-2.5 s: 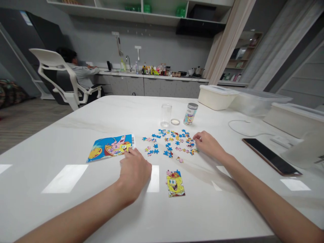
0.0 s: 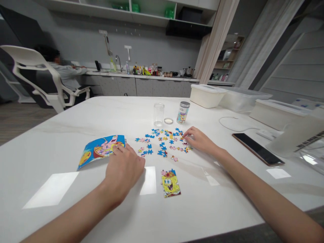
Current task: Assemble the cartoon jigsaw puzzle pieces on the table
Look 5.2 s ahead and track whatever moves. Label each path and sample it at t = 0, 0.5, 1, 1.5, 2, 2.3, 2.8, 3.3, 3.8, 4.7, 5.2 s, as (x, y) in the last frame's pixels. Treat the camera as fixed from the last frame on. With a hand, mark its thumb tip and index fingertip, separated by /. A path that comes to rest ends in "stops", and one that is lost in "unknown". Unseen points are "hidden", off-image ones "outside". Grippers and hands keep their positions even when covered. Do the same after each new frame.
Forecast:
cartoon reference picture sheet: (102, 149) (117, 148) (109, 154) (109, 155) stops
left hand: (141, 159)/(137, 156) (127, 148)/(132, 141) (124, 156)/(124, 146) (125, 157)/(119, 146) (125, 158)/(119, 146) (125, 157)/(119, 148) stops
right hand: (186, 138)/(183, 138) (183, 142)/(179, 142) (194, 136)/(188, 135) (199, 141)/(185, 136) (193, 140)/(184, 140) (187, 137)/(181, 137) (184, 135)/(180, 132) (162, 138)/(159, 132) (168, 136)/(164, 136) (166, 133)/(161, 130) (177, 138)/(164, 135)

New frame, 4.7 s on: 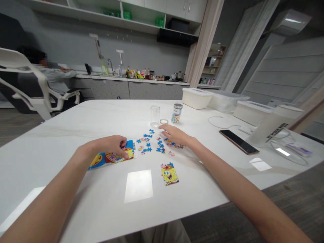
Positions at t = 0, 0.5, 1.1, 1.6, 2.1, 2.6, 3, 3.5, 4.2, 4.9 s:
right hand: (163, 132)/(158, 130) (172, 136)/(161, 134) (175, 135)/(165, 132) (180, 132)/(171, 129) (183, 132)/(174, 136) (169, 143)/(165, 143) (165, 149)/(163, 147) (164, 154)/(162, 149) (178, 140)/(178, 140) (189, 134)/(185, 135)

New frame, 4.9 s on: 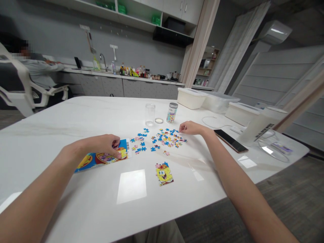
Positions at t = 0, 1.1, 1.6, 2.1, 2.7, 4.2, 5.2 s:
yellow puzzle piece: hidden hidden hidden hidden (175, 137) (161, 149) (165, 145)
right hand: (183, 133)/(180, 134) (167, 139)/(163, 135) (167, 138)/(162, 136) (173, 136)/(167, 132) (177, 135)/(170, 134) (162, 147)/(161, 149) (168, 145)/(166, 144)

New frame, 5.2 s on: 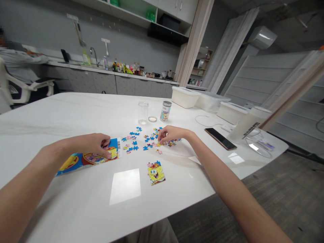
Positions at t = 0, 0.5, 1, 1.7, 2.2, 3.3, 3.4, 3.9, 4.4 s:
right hand: (161, 144)/(159, 143) (163, 144)/(163, 143) (172, 128)/(173, 130) (174, 140)/(174, 137) (174, 136)/(174, 135) (172, 139)/(172, 137) stops

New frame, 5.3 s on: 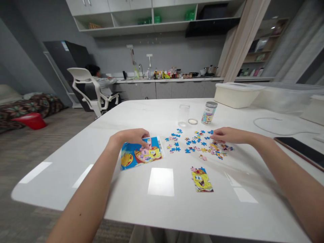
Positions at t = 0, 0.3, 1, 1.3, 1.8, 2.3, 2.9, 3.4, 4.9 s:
cartoon reference picture sheet: (140, 152) (92, 114) (137, 149) (141, 147) (140, 152) stops
left hand: (149, 148)/(146, 142) (104, 101)/(121, 104) (153, 138)/(149, 136) (150, 134)/(147, 136) (152, 149)/(146, 144) (153, 149)/(146, 144) (153, 149)/(146, 144) (151, 144)/(146, 145) (160, 136)/(154, 141)
right hand: (208, 138)/(218, 143) (207, 139)/(218, 143) (215, 135)/(215, 135) (210, 133)/(209, 131) (205, 134)/(202, 134) (202, 137)/(199, 136) (204, 134)/(201, 133) (204, 135)/(202, 134) (216, 133)/(213, 135)

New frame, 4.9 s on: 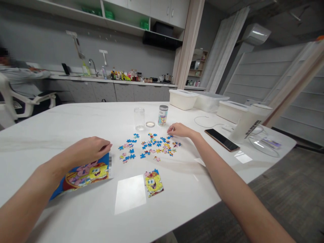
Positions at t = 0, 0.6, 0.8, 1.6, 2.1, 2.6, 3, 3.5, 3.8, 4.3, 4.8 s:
cartoon reference picture sheet: (82, 175) (82, 173) (82, 174) (85, 174) (86, 173) (87, 175) (88, 175) stops
right hand: (170, 134)/(168, 136) (168, 131)/(166, 133) (172, 133)/(170, 133) (171, 140)/(170, 138) (155, 153)/(155, 152) (148, 149)/(146, 152) (145, 157)/(145, 155) (143, 150)/(142, 151) (146, 147)/(144, 149) (140, 148)/(136, 147) (141, 147)/(139, 149)

